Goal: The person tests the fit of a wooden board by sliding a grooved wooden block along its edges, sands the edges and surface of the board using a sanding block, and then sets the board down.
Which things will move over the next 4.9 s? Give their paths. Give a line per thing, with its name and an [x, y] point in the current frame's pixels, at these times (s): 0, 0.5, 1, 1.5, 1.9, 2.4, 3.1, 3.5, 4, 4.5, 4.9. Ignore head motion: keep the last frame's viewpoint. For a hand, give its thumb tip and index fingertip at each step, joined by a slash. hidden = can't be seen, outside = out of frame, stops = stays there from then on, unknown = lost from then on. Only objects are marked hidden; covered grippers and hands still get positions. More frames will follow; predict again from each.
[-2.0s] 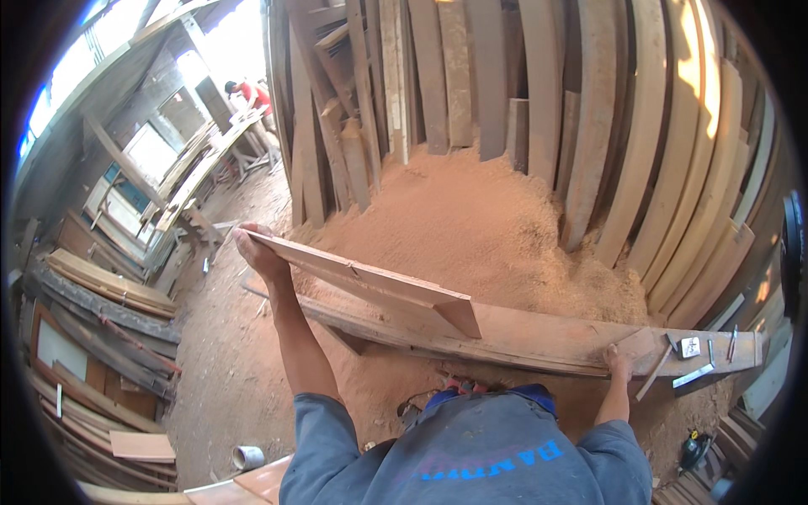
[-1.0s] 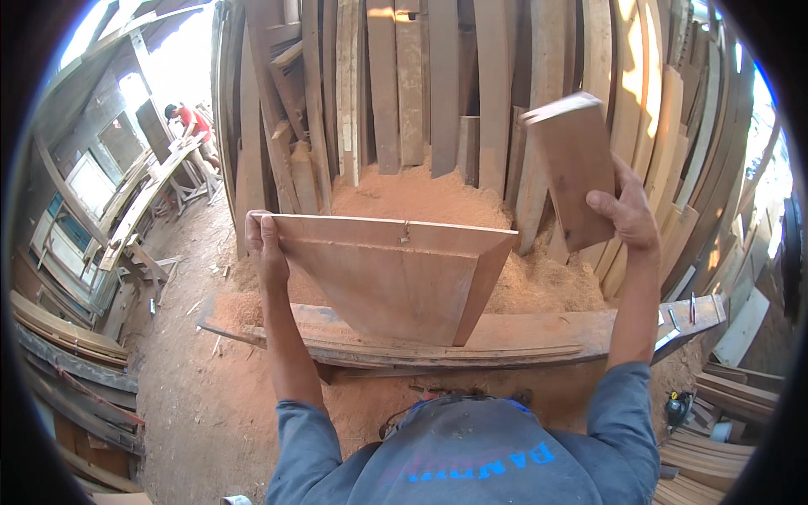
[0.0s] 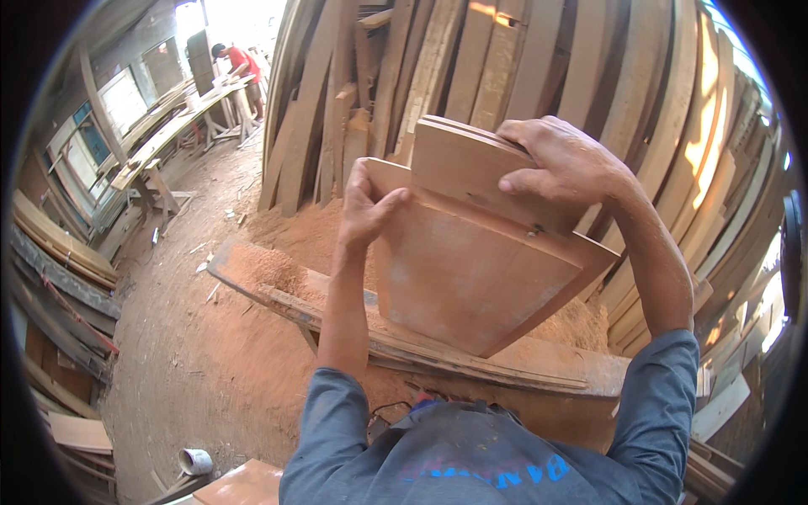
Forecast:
grooved wooden block: [486, 177] [471, 162] [537, 176] [564, 195] [658, 186] [634, 219] [617, 228] [562, 220] [548, 203] [499, 182] [445, 168]
left hand: [408, 189]/[390, 164] [398, 180]/[386, 158] [387, 169]/[378, 151] [378, 182]/[370, 163] [375, 185]/[366, 159] [374, 189]/[364, 159] [376, 192]/[367, 176] [385, 198]/[373, 178] [391, 193]/[380, 171] [405, 191]/[392, 170] [390, 192]/[378, 168]
right hand: [515, 187]/[512, 148] [484, 163]/[483, 138] [564, 184]/[552, 157] [608, 226]/[609, 192] [663, 204]/[647, 189] [657, 231]/[622, 214] [640, 242]/[618, 201] [584, 232]/[575, 192] [546, 201]/[554, 181] [490, 168]/[506, 152] [435, 162]/[436, 131]

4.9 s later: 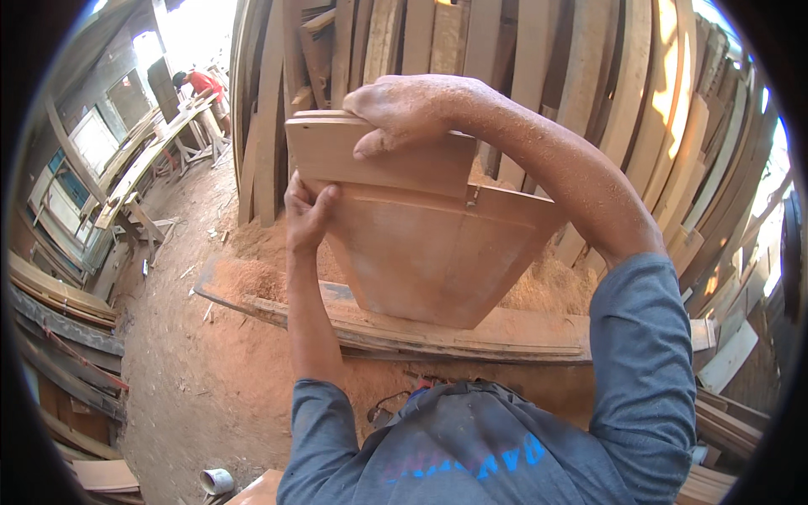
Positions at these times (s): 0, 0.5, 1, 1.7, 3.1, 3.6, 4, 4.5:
beveled wooden panel board: [423, 252] [432, 254] [423, 254] [479, 267] [486, 280] [484, 276] [485, 270] [483, 259]
grooved wooden block: [379, 155] [452, 166] [500, 170] [544, 209] [556, 253] [530, 251] [528, 234] [530, 214]
left hand: [336, 187]/[325, 166] [328, 187]/[320, 174] [311, 191]/[308, 178] [583, 175]/[490, 158] [631, 171]/[496, 92] [614, 129]/[479, 104] [609, 119]/[485, 87] [585, 110]/[493, 105]
right hand: [365, 151]/[368, 121] [451, 175]/[453, 139] [552, 169]/[531, 105] [499, 275]/[490, 260] [494, 314]/[481, 283] [495, 314]/[485, 276] [494, 303]/[486, 275] [494, 291]/[483, 262]

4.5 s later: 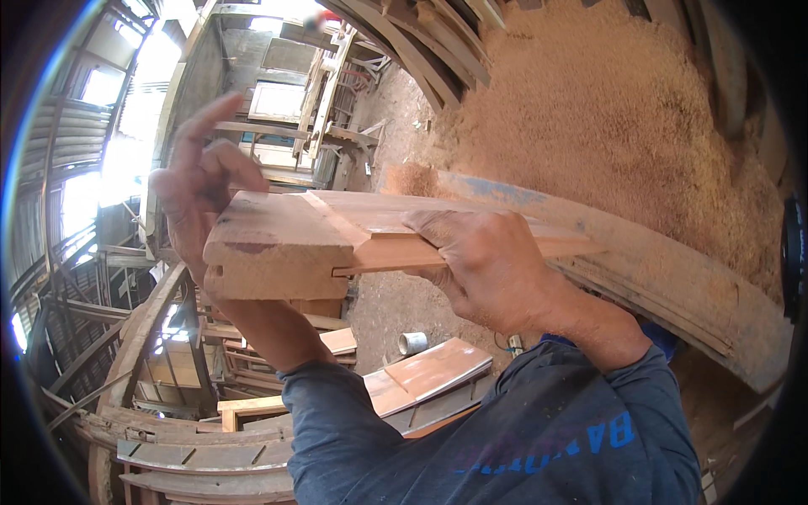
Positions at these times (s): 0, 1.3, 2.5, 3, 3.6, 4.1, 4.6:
beveled wooden panel board: [417, 225] [434, 206] [411, 228] [416, 236] [384, 232] [455, 194] [409, 218]
grooved wooden block: [278, 247] [317, 174] [287, 206] [275, 242] [364, 153] [292, 201] [476, 264]
left hand: [147, 184]/[239, 110] [210, 190]/[269, 133] [223, 205]/[264, 184] [218, 223]/[259, 196] [270, 195]/[256, 175] [325, 166]/[348, 146] [285, 202]/[297, 175]
right hand: [421, 272]/[422, 227] [440, 233]/[433, 184] [458, 256]/[469, 233] [463, 252]/[483, 230] [438, 258]/[471, 194] [314, 248]/[287, 161] [436, 332]/[487, 277]

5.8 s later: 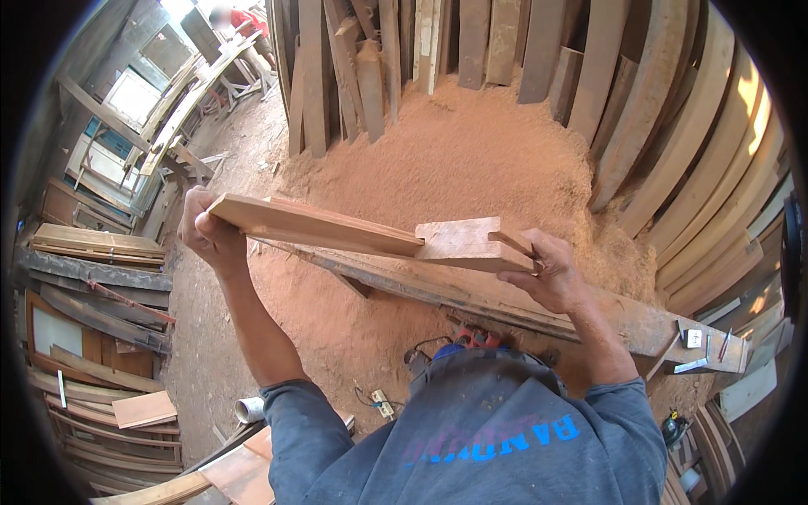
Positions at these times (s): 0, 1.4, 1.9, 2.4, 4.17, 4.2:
beveled wooden panel board: [328, 230] [332, 239] [320, 248] [312, 244] [372, 294] [372, 293]
grooved wooden block: [473, 244] [476, 216] [457, 224] [449, 219] [519, 264] [517, 263]
left hand: [201, 219]/[218, 212] [151, 277]/[161, 263] [153, 279]/[158, 267] [171, 301]/[173, 282] [222, 315]/[243, 306] [222, 310]/[242, 302]
right hand: [502, 274]/[510, 244] [449, 237]/[455, 217] [436, 245]/[434, 222] [438, 234]/[439, 216] [540, 247]/[520, 250] [539, 250]/[519, 250]

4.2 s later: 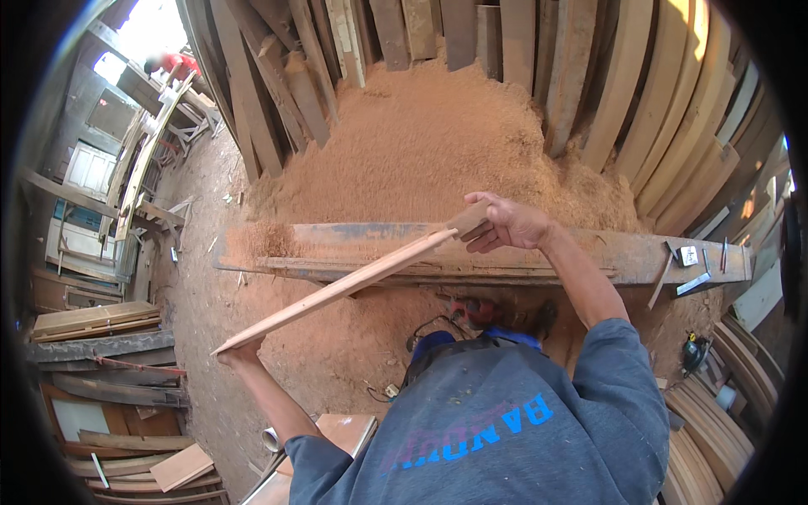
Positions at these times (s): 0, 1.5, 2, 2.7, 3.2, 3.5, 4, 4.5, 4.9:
beveled wooden panel board: [341, 288] [352, 265] [347, 266] [311, 299] [432, 268] [475, 227] [529, 186] [494, 223] [522, 267]
grooved wooden block: [470, 221] [453, 196] [449, 219] [427, 227] [570, 213] [655, 232] [685, 238] [688, 206] [690, 258]
left hand: [214, 344]/[232, 332] [206, 303]/[210, 307] [188, 312]/[207, 302] [244, 276]/[233, 274] [464, 193]/[379, 152] [544, 189]/[510, 113] [401, 155]/[380, 120] [420, 212]/[385, 169] [482, 301]/[469, 231]
right hand: [486, 202]/[470, 208] [473, 215]/[468, 178] [465, 240]/[462, 208] [437, 260]/[439, 209] [555, 238]/[575, 176] [644, 238]/[663, 182] [702, 240]/[697, 202] [689, 247]/[707, 187] [680, 305]/[703, 240]

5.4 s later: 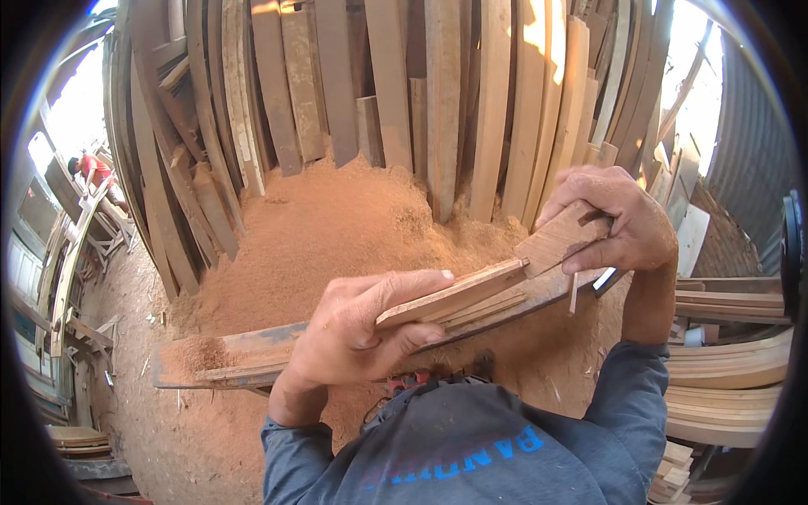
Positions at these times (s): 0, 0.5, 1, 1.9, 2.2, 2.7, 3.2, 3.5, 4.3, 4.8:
beveled wooden panel board: [448, 294] [445, 312] [463, 304] [467, 289] [434, 269] [402, 261] [370, 275] [353, 272] [333, 274] [327, 357]
grooved wooden block: [562, 237] [548, 255] [547, 251] [518, 204] [639, 109] [534, 258] [523, 289] [529, 282] hidden hidden
left hand: [441, 330]/[444, 278] [466, 322]/[465, 292] [481, 319]/[475, 284] [484, 259]/[465, 238] [385, 241]/[379, 231] [291, 247]/[288, 241] [232, 277]/[228, 272] [265, 303]/[253, 293] [230, 247]/[248, 247] [193, 379]/[186, 346]
right hand: [566, 268]/[556, 216] [580, 275]/[578, 204] [582, 274]/[582, 212] [542, 244]/[545, 170] [655, 102]/[632, 81] [548, 252]/[547, 252] [534, 282]/[536, 292] [513, 278]/[518, 267] [399, 190]/[395, 205] [363, 312]/[358, 325]

